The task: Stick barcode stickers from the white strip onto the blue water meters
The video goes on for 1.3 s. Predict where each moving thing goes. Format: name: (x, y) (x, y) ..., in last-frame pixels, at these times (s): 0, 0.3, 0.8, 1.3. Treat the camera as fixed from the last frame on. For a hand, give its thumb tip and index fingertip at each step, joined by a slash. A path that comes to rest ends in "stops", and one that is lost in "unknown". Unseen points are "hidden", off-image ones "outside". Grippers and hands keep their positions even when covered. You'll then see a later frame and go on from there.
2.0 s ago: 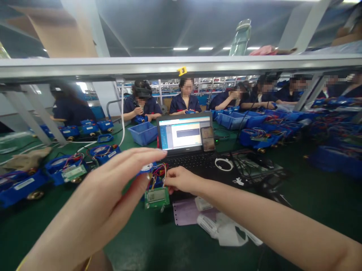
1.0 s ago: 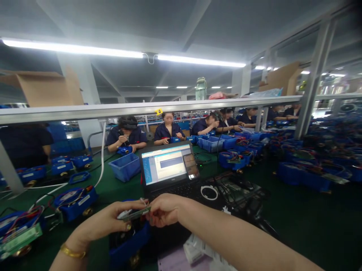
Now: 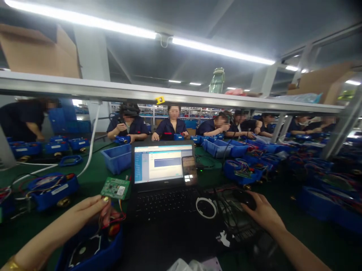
right hand: (244, 202)/(246, 192) (242, 203)/(243, 193) (241, 201)/(238, 192) (240, 202)/(237, 192)

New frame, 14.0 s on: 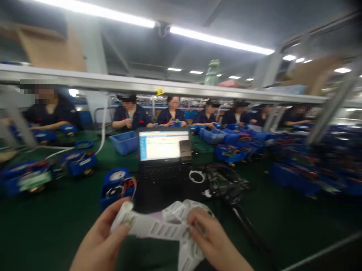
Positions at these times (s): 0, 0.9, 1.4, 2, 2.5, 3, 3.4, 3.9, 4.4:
white strip of barcode stickers: (170, 226) (166, 233) (158, 239) (158, 236) (180, 233) (177, 233) (175, 235) (174, 234) (173, 232)
left hand: (132, 224)/(125, 205) (97, 244)/(91, 234) (44, 269)/outside outside (125, 267)/(122, 244) (115, 259)/(108, 241) (102, 253)/(96, 245) (74, 264)/(70, 244) outside/(65, 257)
right hand: (191, 227)/(191, 232) (196, 221)/(194, 221) (196, 216)/(193, 217) (199, 210)/(194, 203) (150, 263)/outside (167, 241)/(168, 253) (168, 242)/(170, 252) (168, 239)/(172, 248) (171, 235)/(168, 225)

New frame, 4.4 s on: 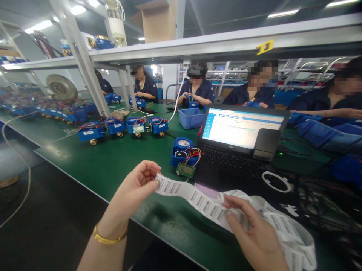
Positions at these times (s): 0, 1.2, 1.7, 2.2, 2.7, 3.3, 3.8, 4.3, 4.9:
green circuit board with display: (186, 171) (186, 171) (186, 171) (184, 166) (188, 165) (186, 134) stops
white strip of barcode stickers: (232, 210) (243, 229) (237, 232) (239, 232) (238, 212) stops
small barcode sticker: hidden hidden hidden hidden (205, 178) (198, 167) (190, 165) (187, 162) (184, 160)
left hand: (162, 182)/(159, 173) (212, 201)/(207, 186) (165, 162)/(188, 158) (177, 155)/(187, 159) (183, 152)/(185, 155) (180, 141)/(182, 149) stops
right hand: (230, 211)/(227, 201) (230, 209)/(231, 212) (240, 199)/(240, 199) (230, 194)/(227, 193) (213, 179)/(209, 179) (200, 167)/(204, 170) (193, 165)/(195, 168) (191, 163)/(191, 164) (189, 162)/(189, 162)

